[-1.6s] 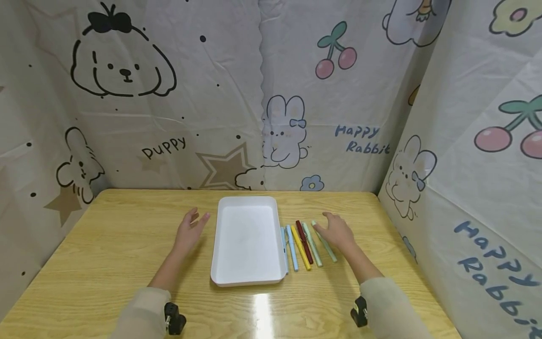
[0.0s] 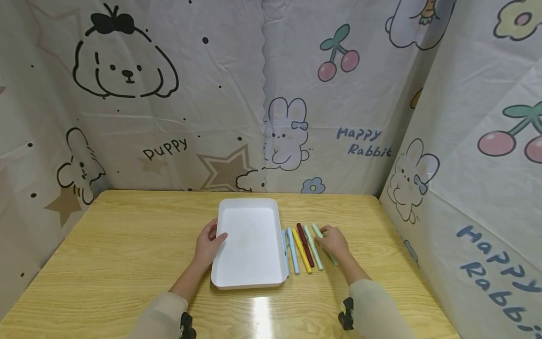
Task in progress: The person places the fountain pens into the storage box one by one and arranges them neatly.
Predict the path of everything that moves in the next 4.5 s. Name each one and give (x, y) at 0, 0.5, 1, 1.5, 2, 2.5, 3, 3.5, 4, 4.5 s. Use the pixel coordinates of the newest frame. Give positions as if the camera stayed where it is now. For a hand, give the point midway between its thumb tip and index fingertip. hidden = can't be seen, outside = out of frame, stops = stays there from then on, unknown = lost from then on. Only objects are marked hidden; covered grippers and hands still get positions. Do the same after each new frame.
light green fountain pen: (325, 244) (325, 241) (325, 236) (320, 232) (315, 231) (310, 230) (304, 231) (298, 233) (293, 235) (288, 236)
right hand: (316, 232) (318, 233) (317, 230) (312, 227) (307, 228) (301, 227) (294, 229) (289, 231) (285, 233) (279, 235)

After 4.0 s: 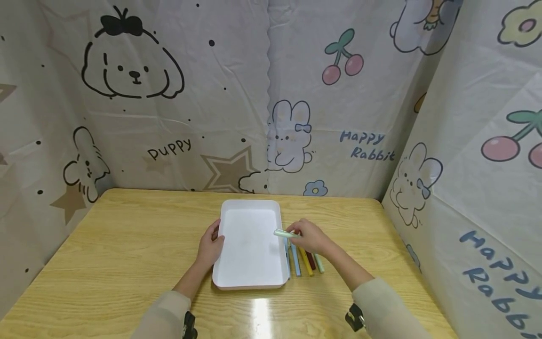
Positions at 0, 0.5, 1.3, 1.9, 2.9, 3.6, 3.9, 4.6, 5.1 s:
light green fountain pen: (296, 236) (290, 238) (278, 244) (268, 252) (259, 265) (253, 269) (252, 271) stops
right hand: (287, 235) (281, 236) (268, 243) (258, 251) (250, 264) (244, 268) (243, 270) stops

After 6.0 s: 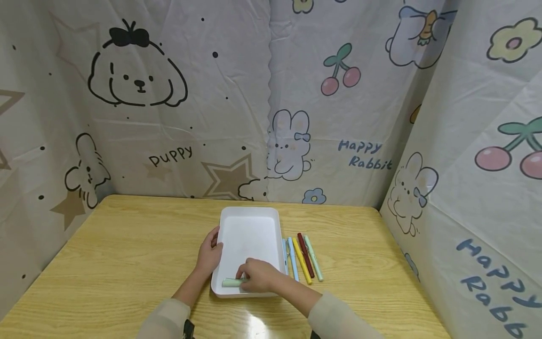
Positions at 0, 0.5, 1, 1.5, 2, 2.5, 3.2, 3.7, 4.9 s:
right hand: (241, 280) (242, 278) (246, 267) (253, 261) (261, 253) (272, 244) (286, 234) (296, 231) (307, 240)

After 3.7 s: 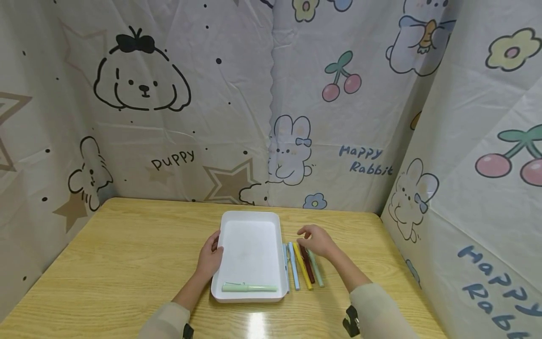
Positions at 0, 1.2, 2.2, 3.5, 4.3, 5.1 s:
light green fountain pen: (314, 263) (314, 263) (317, 263) (323, 255) (323, 251) (319, 250)
right hand: (297, 235) (308, 244) (309, 248) (315, 246) (313, 243) (308, 244)

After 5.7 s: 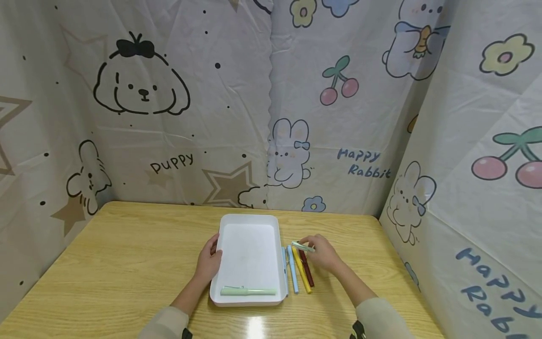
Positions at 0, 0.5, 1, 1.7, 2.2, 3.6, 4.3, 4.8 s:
light green fountain pen: (314, 250) (310, 249) (307, 249) (300, 248) (293, 250) (279, 255) (270, 257) (263, 260)
right hand: (302, 246) (298, 245) (295, 245) (289, 245) (282, 247) (268, 253) (258, 256) (253, 258)

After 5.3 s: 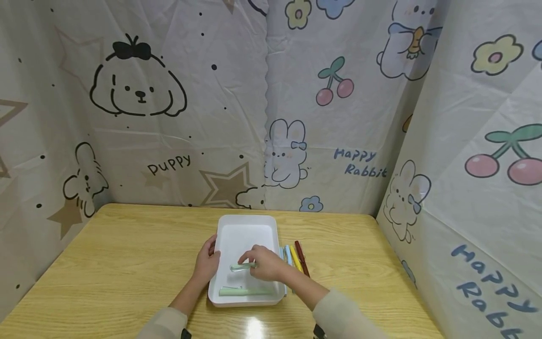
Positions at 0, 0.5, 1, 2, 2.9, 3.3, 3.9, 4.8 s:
light green fountain pen: (256, 266) (252, 271) (251, 276) (250, 281) stops
right hand: (245, 264) (242, 270) (241, 275) (241, 280) (241, 282) (240, 280) (242, 270) (258, 248)

